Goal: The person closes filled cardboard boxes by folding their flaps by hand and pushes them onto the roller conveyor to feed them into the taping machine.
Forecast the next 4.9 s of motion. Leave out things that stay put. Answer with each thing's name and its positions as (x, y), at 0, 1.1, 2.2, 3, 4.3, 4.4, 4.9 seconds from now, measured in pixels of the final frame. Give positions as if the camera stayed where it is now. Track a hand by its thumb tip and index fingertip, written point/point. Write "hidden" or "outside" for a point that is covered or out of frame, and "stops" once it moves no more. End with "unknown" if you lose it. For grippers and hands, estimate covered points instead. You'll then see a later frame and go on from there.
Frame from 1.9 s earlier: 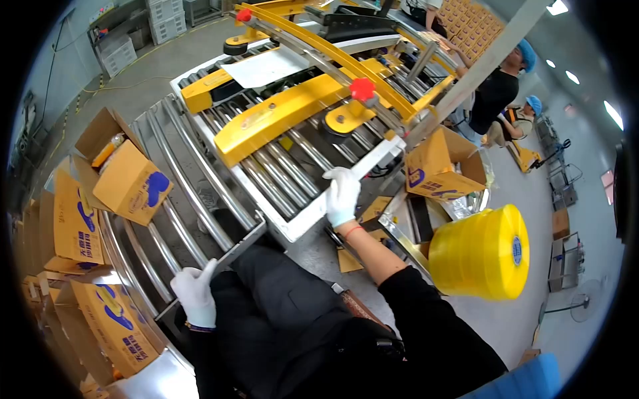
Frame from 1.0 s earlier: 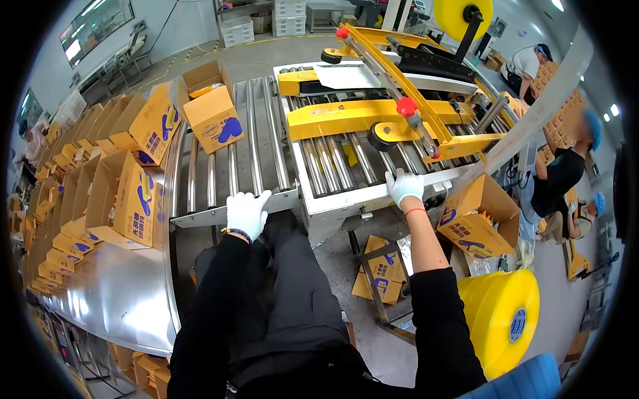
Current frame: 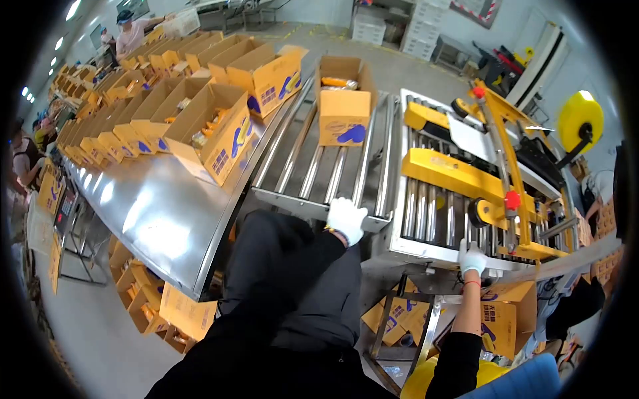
left hand: (358, 226)/(359, 214) (359, 215)/(353, 212) (354, 213)/(348, 208) (363, 205)/(362, 204) (371, 213)/(366, 212) stops

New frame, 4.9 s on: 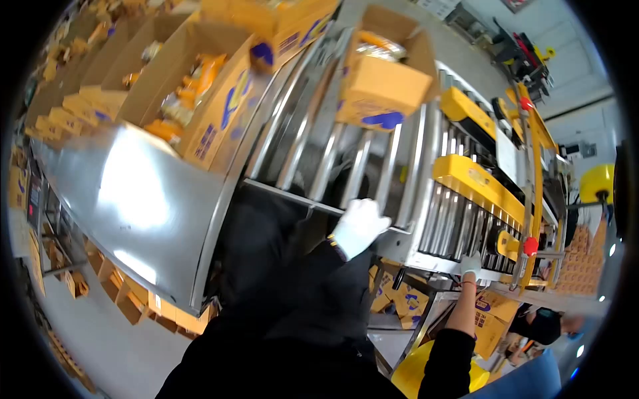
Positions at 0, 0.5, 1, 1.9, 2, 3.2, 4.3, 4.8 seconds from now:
yellow cardboard snack box: (384, 72) (384, 72) (384, 72) (384, 72) (384, 72) (405, 125) (428, 103) (499, 145)
yellow cardboard snack box: (285, 22) (285, 22) (285, 22) (285, 22) (285, 22) (285, 22) (285, 22) (358, 25)
left hand: (382, 226)/(378, 225) (376, 224)/(376, 224) (363, 249)/(372, 232) (306, 250)/(299, 248) (306, 252)/(299, 248) (377, 111)/(371, 105) (369, 70)/(369, 61) (350, 31)/outside
right hand: (464, 255)/(474, 249) (462, 257)/(467, 250) (459, 255)/(461, 253) (463, 261)/(468, 267) (471, 258)/(481, 258) (417, 175)/(417, 163) (410, 128)/(435, 87) (443, 126)/(462, 106)

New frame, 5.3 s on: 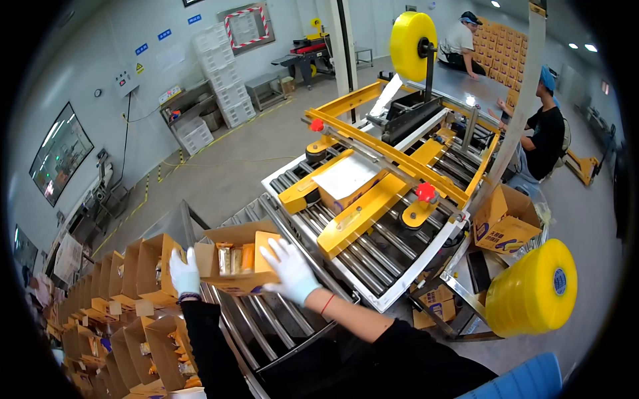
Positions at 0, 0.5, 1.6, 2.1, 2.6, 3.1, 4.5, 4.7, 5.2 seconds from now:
yellow cardboard snack box: (238, 259) (247, 255) (298, 215) hidden hidden hidden hidden hidden hidden
yellow cardboard snack box: (178, 351) (178, 351) (181, 347) (213, 299) (225, 302) (253, 255) (272, 218) (272, 218) hidden
yellow cardboard snack box: (160, 267) (160, 267) (160, 267) (160, 267) (160, 267) (160, 267) (222, 282) (228, 285) (286, 224)
yellow cardboard snack box: (133, 271) (133, 271) (133, 271) (133, 271) (133, 271) (133, 271) (133, 271) (133, 271) (161, 263)
left hand: (193, 249)/(194, 251) (232, 244)/(220, 242) (193, 335)/(191, 335) (209, 302)/(205, 300) (210, 278)/(203, 269) (304, 270)/(300, 265) (228, 277)/(218, 275) (222, 270)/(215, 267) (188, 255)/(175, 250)
right hand: (264, 288)/(258, 252) (262, 249)/(247, 220) (267, 324)/(253, 300) (259, 305)/(254, 297) (272, 304)/(243, 276) (260, 267)/(232, 246) (252, 278)/(236, 254) (273, 296)/(247, 264) (287, 241)/(275, 216)

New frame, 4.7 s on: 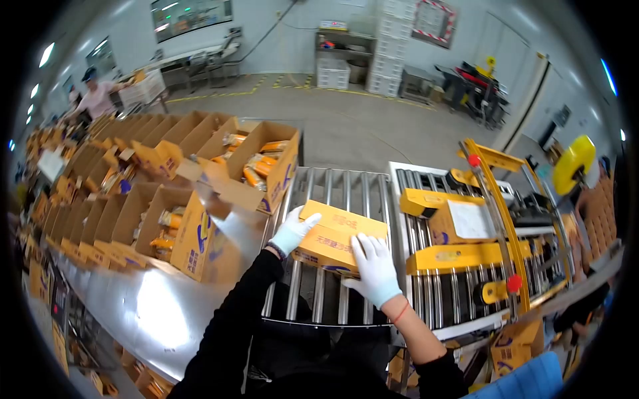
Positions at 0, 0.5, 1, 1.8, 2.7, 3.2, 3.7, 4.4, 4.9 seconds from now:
yellow cardboard snack box: (337, 239) (425, 226) (449, 228) hidden hidden hidden hidden hidden hidden
yellow cardboard snack box: (265, 165) (260, 162) (306, 242) (345, 230) (466, 228) hidden hidden hidden hidden
yellow cardboard snack box: (175, 232) (175, 232) (175, 232) (175, 232) (275, 252) (277, 260) (414, 222) (458, 227) hidden
yellow cardboard snack box: (228, 150) (228, 150) (228, 150) (228, 150) (228, 150) (228, 150) (228, 150) (302, 235) (302, 244)
left hand: (319, 214)/(309, 204) (300, 176)/(291, 162) (249, 226)/(243, 213) (323, 211)/(314, 203) (241, 285)/(240, 276) (230, 232)/(229, 223) (359, 236)/(357, 226) (280, 256)/(284, 240) (284, 219)/(284, 214)
right hand: (353, 272)/(360, 231) (393, 234)/(402, 206) (336, 280)/(330, 245) (356, 258)/(366, 218) (298, 297)/(288, 271) (288, 263)/(294, 235) (366, 235)/(384, 206) (334, 271)/(336, 234) (333, 278)/(336, 237)

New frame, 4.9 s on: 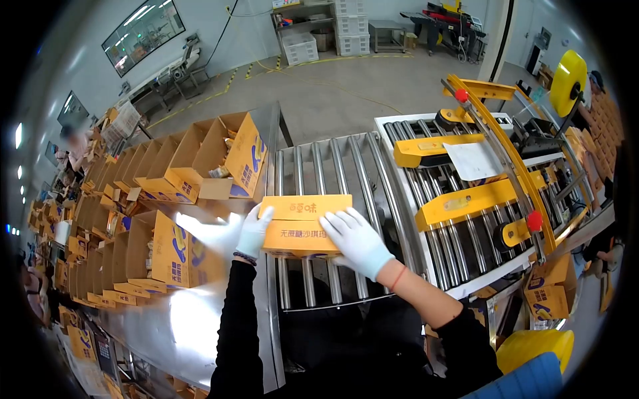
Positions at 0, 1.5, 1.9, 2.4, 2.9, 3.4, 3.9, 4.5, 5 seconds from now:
yellow cardboard snack box: (233, 157) (298, 222) (363, 186) (436, 173) (464, 173) hidden hidden hidden hidden
yellow cardboard snack box: (165, 249) (165, 249) (165, 249) (163, 250) (265, 240) (255, 245) (420, 172) (470, 172) hidden
yellow cardboard snack box: (122, 259) (122, 259) (122, 259) (122, 259) (122, 259) (122, 259) (122, 259) (297, 227) (299, 247)
left hand: (271, 207)/(272, 201) (263, 199)/(248, 193) (329, 189)/(324, 182) (158, 260)/(149, 258) (222, 254)/(226, 248) (226, 229)/(228, 222) (339, 181)/(328, 168) (246, 235)/(246, 233) (245, 216)/(239, 210)
right hand: (335, 255)/(323, 212) (309, 228)/(306, 182) (360, 214)/(365, 171) (397, 201)/(391, 188) (308, 280)/(290, 257) (281, 271)/(277, 232) (372, 194)/(374, 166) (321, 256)/(316, 224) (310, 253)/(305, 207)

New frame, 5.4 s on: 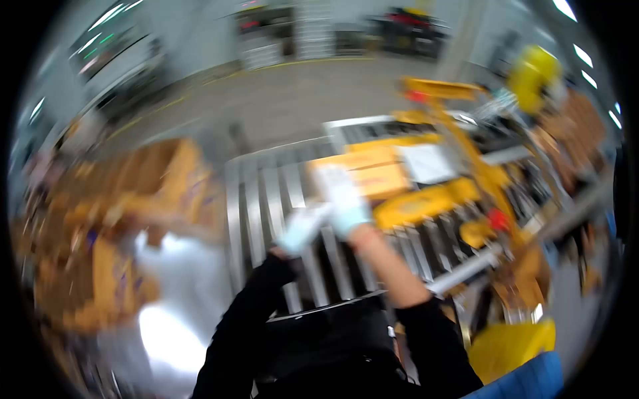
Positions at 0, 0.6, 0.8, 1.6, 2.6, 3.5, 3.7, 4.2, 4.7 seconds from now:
yellow cardboard snack box: (361, 175) (392, 175) (392, 175) hidden hidden hidden hidden hidden hidden
yellow cardboard snack box: (185, 185) (177, 194) (231, 245) (270, 228) (430, 177) hidden hidden hidden hidden
yellow cardboard snack box: (107, 279) (107, 279) (107, 279) (107, 279) (223, 249) (277, 205) (328, 195) (308, 238) (308, 238)
yellow cardboard snack box: hidden (85, 290) (85, 290) (85, 290) (85, 290) (85, 290) (85, 290) (138, 280) (215, 259)
left hand: (318, 211)/(318, 203) (186, 217)/(181, 219) (213, 272)/(208, 260) (248, 207)/(239, 203) (178, 275)/(180, 267) (278, 210)/(276, 204) (298, 228)/(296, 222) (137, 267)/(135, 275) (196, 252)/(190, 247)
right hand: (323, 201)/(323, 172) (323, 227)/(328, 194) (282, 272)/(265, 235) (316, 250)/(302, 209) (265, 277)/(251, 240) (304, 226)/(306, 183) (324, 199)/(329, 166) (275, 281)/(262, 258) (237, 276)/(217, 241)

